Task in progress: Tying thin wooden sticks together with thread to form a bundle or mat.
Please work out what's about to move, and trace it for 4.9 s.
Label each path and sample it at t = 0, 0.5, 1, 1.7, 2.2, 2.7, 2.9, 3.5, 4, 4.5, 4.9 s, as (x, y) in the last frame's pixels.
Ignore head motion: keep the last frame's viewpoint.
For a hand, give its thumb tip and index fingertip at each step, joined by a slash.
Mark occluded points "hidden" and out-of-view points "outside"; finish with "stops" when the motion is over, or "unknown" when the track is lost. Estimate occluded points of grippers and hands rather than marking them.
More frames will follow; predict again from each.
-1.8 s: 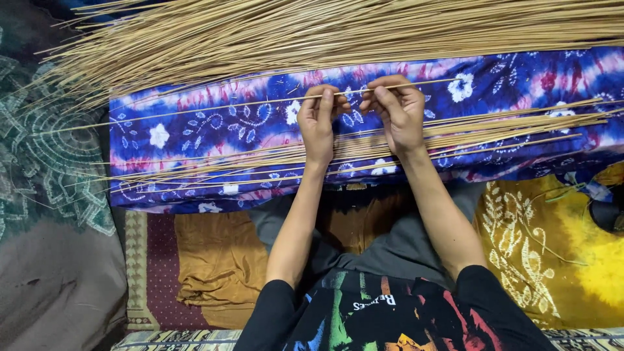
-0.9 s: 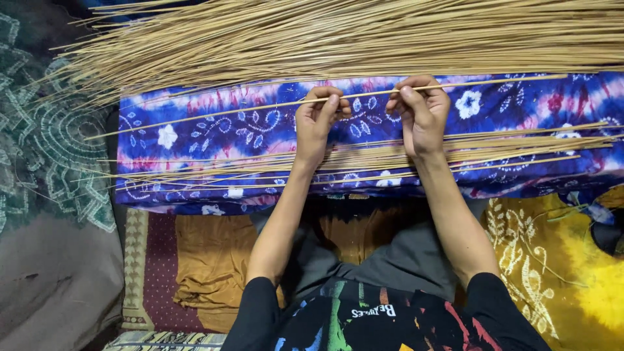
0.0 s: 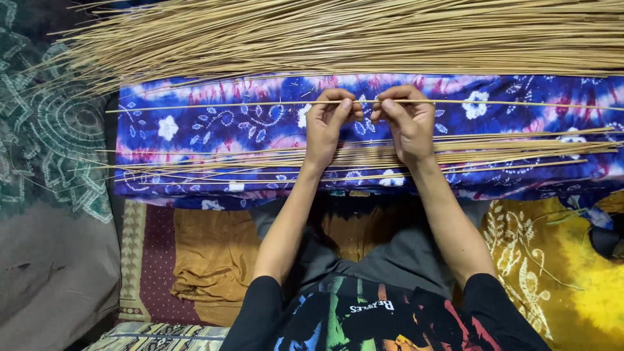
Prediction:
thin wooden stick: (371, 101) (386, 96) (406, 88) (451, 88) (475, 84) (498, 88) (507, 85) (455, 85) (423, 85) (389, 85) (368, 86)
left hand: (348, 100)/(352, 97) (341, 97)/(345, 94) (334, 92)/(338, 89) (329, 90)/(335, 88) (344, 94)/(349, 90) (340, 94)/(346, 91) (313, 87)/(324, 85) (305, 88)/(313, 86) (304, 90)/(316, 88) (319, 92)/(317, 87) (325, 93)/(325, 86)
right hand: (385, 100)/(384, 95) (398, 92)/(395, 89) (414, 84)/(410, 82) (411, 85)/(407, 84) (404, 86)/(399, 85) (395, 88)/(387, 89) (415, 81)/(406, 84) (416, 82)/(411, 81) (417, 83)/(411, 81) (417, 82)/(412, 79) (412, 83)/(411, 79)

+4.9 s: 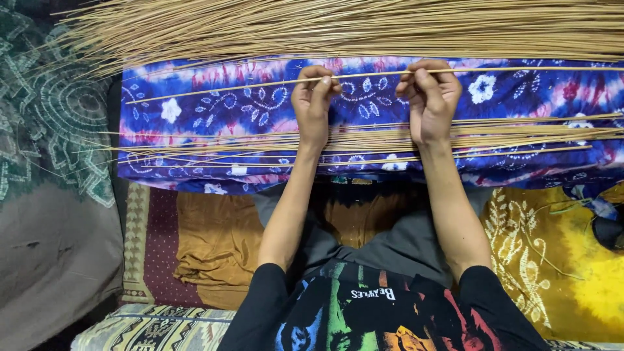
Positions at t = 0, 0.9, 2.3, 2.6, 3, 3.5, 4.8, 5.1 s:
thin wooden stick: (372, 74) (353, 82) (240, 98) (236, 102) (239, 100) (234, 103) (213, 124) (216, 125)
left hand: (328, 81)/(328, 74) (340, 85)/(341, 78) (347, 87)/(348, 81) (345, 87)/(347, 81) (354, 90)/(355, 81) (352, 89)/(353, 82) (355, 89)/(355, 80) (359, 91)/(361, 83)
right hand: (418, 71)/(417, 67) (415, 76)/(417, 70) (443, 68)/(410, 72) (430, 71)/(405, 72) (391, 86)/(388, 78) (410, 82)/(394, 76) (440, 76)/(424, 91) (409, 80)/(401, 74)

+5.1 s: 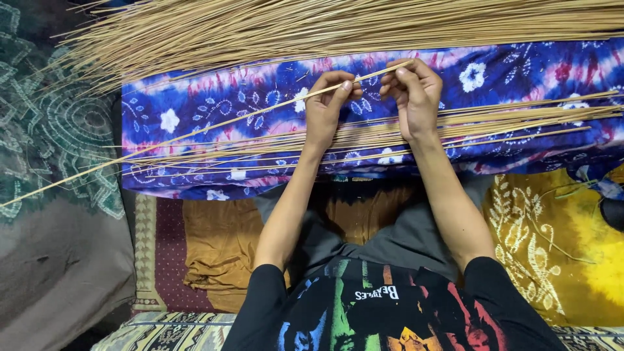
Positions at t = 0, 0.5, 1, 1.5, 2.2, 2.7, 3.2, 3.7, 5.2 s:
thin wooden stick: (209, 128) (229, 112) (238, 98) (228, 98) (223, 105) (221, 108) (224, 106) (220, 104) (274, 92)
left hand: (349, 85)/(351, 77) (353, 86)/(355, 79) (343, 81)/(346, 75) (342, 81)/(345, 78) (345, 83)/(348, 78) (344, 84)/(347, 79) (345, 84)/(347, 79) (342, 85)/(344, 78) (331, 79)/(339, 77)
right hand: (399, 71)/(391, 66) (403, 72)/(397, 72) (394, 73)/(383, 69) (396, 71)/(383, 74) (381, 77)/(382, 76) (405, 64)/(381, 74) (384, 75)/(382, 75) (395, 79)/(378, 73) (410, 66)/(399, 69)

